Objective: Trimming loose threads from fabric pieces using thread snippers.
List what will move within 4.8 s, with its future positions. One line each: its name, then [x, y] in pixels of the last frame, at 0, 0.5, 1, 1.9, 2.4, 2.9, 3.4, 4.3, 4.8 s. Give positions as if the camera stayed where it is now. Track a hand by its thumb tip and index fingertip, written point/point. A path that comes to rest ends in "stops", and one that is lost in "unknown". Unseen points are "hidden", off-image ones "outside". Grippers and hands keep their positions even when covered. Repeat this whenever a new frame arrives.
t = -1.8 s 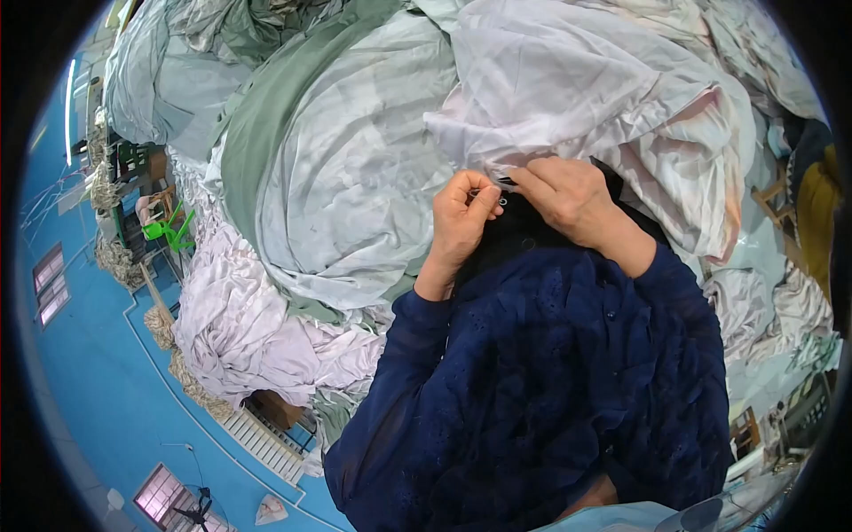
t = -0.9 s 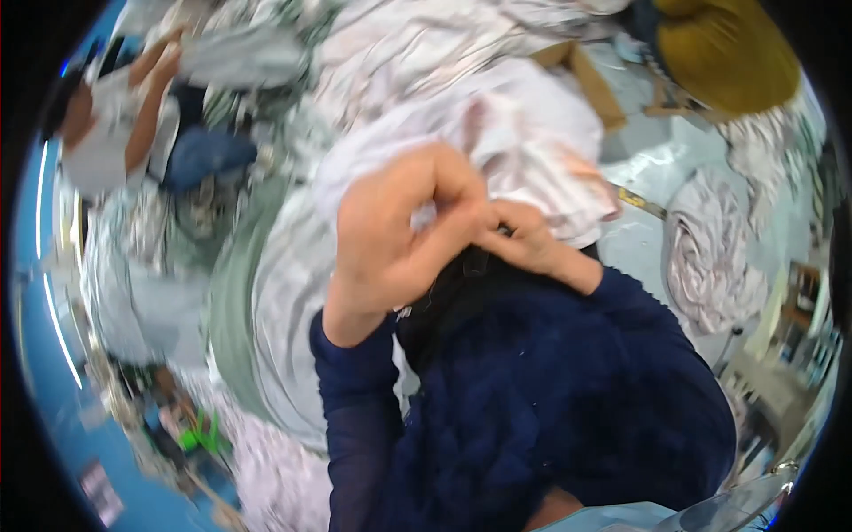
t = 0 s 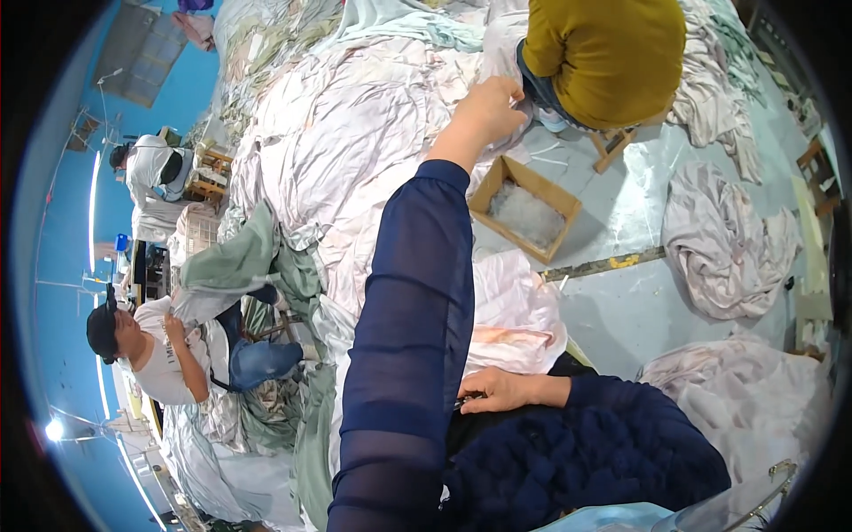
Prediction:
metal thread snippers: [469, 396] [462, 406] [478, 408] [449, 381] [430, 396] [428, 380] [445, 439] hidden hidden
pale pink satin fabric piece: [513, 313] [513, 313] [513, 313] [472, 308] [469, 305] [467, 310] [468, 315] [482, 272] [433, 221]
left hand: [518, 111]/[515, 102] [497, 111]/[488, 94] [337, 387]/[328, 377] [406, 445]/[393, 445] [423, 453]/[426, 449] [414, 464]/[412, 457] [414, 466]/[414, 459] [408, 409]/[400, 405] [190, 393]/[195, 393]
right hand: [466, 413]/[459, 401] [466, 418]/[460, 408] [479, 409]/[459, 403] [444, 383]/[438, 381] [423, 415]/[433, 406] [423, 395]/[434, 392] [447, 449]/[425, 438] [493, 477]/[487, 445] unknown

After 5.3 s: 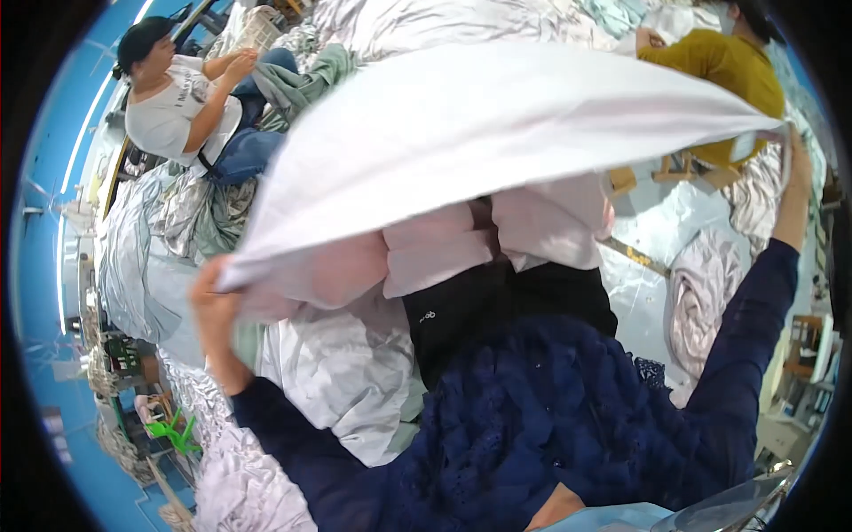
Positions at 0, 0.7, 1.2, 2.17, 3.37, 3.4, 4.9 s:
metal thread snippers: hidden [716, 199] [721, 189] [569, 234] [568, 233] [567, 233] [549, 245]
pale pink satin fabric piece: [486, 153] [501, 206] [505, 194] [484, 222] [486, 221] [486, 221] [455, 215]
left hand: [232, 285]/[223, 258] [336, 294]/[338, 277] [331, 280]/[334, 271] [345, 293]/[345, 289] [354, 297]/[354, 288] [353, 298]/[354, 288] [344, 301]/[340, 295]
right hand: [790, 131]/[792, 136] [720, 184]/[718, 186] [703, 181]/[702, 184] [564, 240]/[570, 229] [569, 238]/[573, 231] [570, 239]/[574, 232] [560, 248]/[544, 231]

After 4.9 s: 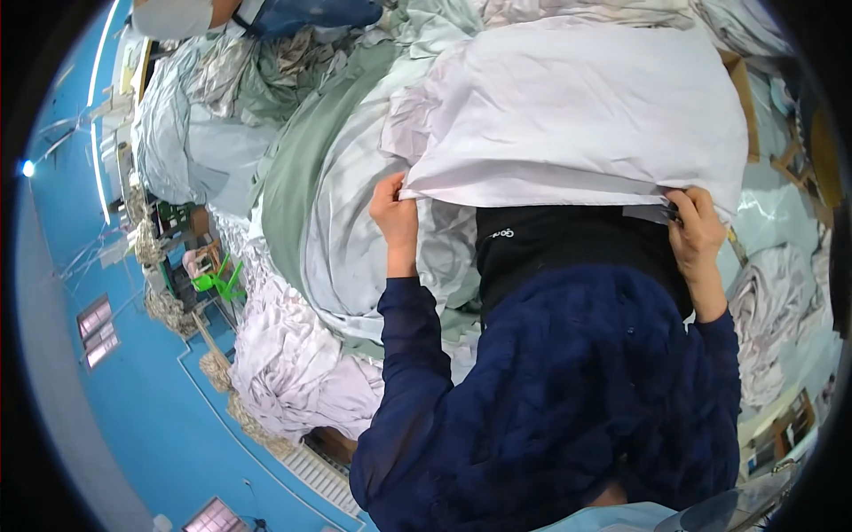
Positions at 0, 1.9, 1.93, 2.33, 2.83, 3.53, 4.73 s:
metal thread snippers: [671, 209] hidden hidden [829, 232] [824, 225] [706, 237] hidden
pale pink satin fabric piece: [572, 120] [605, 153] [608, 151] [607, 147] [582, 143] [590, 124] [633, 108]
left hand: [407, 183]/[403, 175] [348, 137]/[351, 132] [365, 129]/[367, 125] [395, 113]/[395, 115] [397, 118]/[401, 122] [521, 146]/[528, 138] [455, 54]/[455, 63]

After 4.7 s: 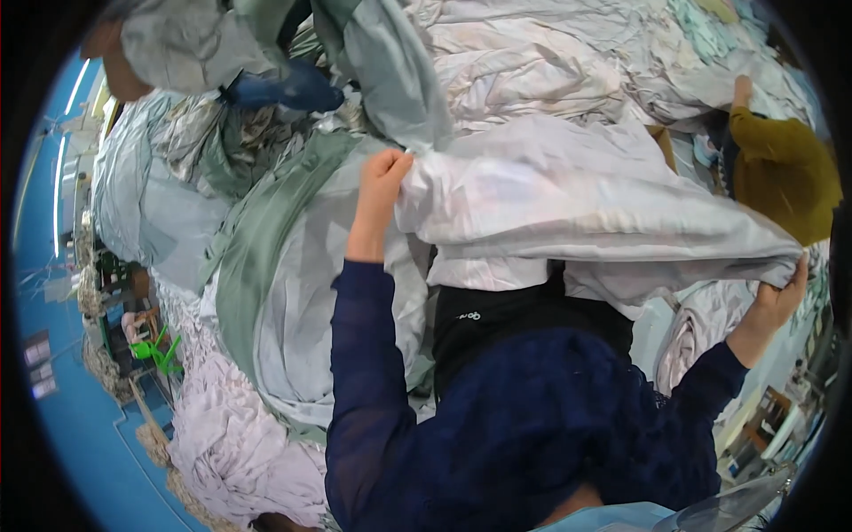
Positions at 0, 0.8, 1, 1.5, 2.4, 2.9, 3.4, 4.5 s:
metal thread snippers: hidden [653, 255] [661, 241] [684, 252] [775, 304] hidden hidden hidden
pale pink satin fabric piece: [566, 206] [527, 191] [512, 188] [553, 214] [374, 23] [650, 62] [697, 160] [699, 203]
left hand: [416, 161]/[415, 170] [619, 201]/[594, 157] [690, 336]/[676, 293] [650, 161]/[613, 148] [574, 376]/[579, 296] [739, 382]/[725, 313] unknown
right hand: [788, 261]/[798, 248] [636, 243]/[659, 223] [654, 234]/[653, 230] [656, 190]/[646, 193] [770, 314]/[790, 271] unknown

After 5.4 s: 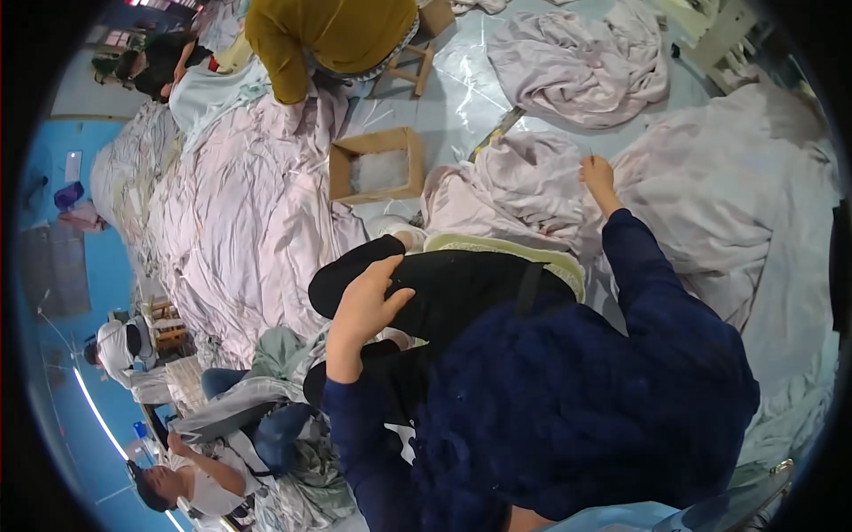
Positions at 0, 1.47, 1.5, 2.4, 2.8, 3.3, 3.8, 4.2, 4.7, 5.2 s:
metal thread snippers: [591, 161] [520, 200] [514, 198] [277, 258] [267, 251] [278, 247] [273, 236] [267, 245] [263, 246] [281, 292]
pale pink satin fabric piece: [319, 219] [319, 219] [319, 219] [319, 219] [301, 271] [347, 306] [364, 299] [358, 294] [252, 317] [223, 350]
left hand: [410, 293]/[399, 258] [307, 437]/[303, 389] [303, 431]/[301, 385] [302, 288]/[284, 298] [299, 294]/[306, 300] [376, 318]/[387, 327] [376, 292]/[380, 296] [347, 275]/[351, 280] [224, 379]/[211, 362] [151, 411]/[144, 399]
right hand: [582, 156]/[581, 164] [509, 204]/[514, 211] [504, 203]/[508, 210] [271, 242]/[270, 256] [265, 240]/[266, 254] [261, 237]/[264, 249] [263, 229]/[264, 241] [263, 240]/[265, 253] [254, 246]/[259, 257] [280, 300]/[288, 304]

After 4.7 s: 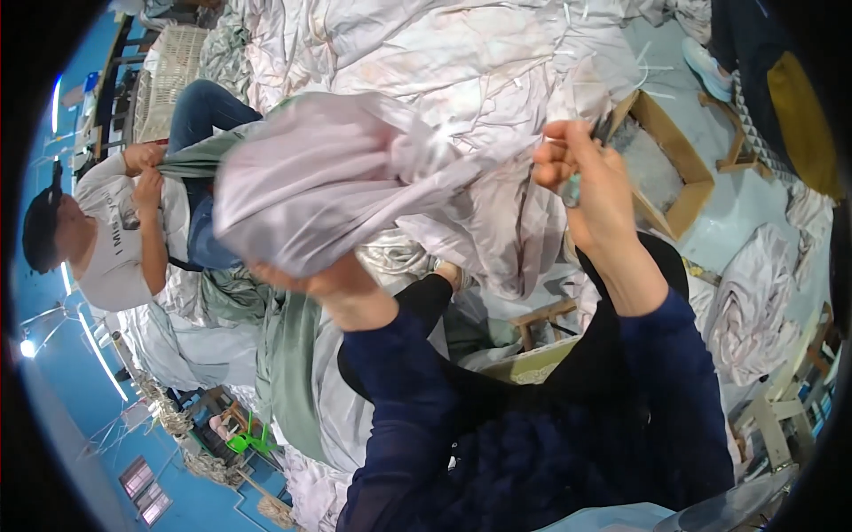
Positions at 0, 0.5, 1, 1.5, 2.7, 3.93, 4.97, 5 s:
metal thread snippers: [590, 149] [482, 175] [583, 125] [602, 133] [515, 422] [475, 422] [510, 429] [507, 433]
pale pink satin fabric piece: [413, 180] [345, 250] [480, 214] [477, 185] [436, 390] [457, 339] [463, 332] [464, 333]
left hand: [248, 240]/[245, 206] [62, 369]/[43, 336] [371, 126]/[381, 117] [507, 257]/[500, 253] [354, 472]/[350, 465] [467, 425]/[459, 419] [491, 419]/[482, 419] [490, 419]/[482, 420]
right hand: [579, 122]/[551, 132] [469, 187]/[465, 193] [555, 119]/[532, 122] [585, 105]/[556, 110] [493, 432]/[498, 427] [461, 433]/[463, 428] [503, 437]/[504, 428] [503, 441]/[503, 432]

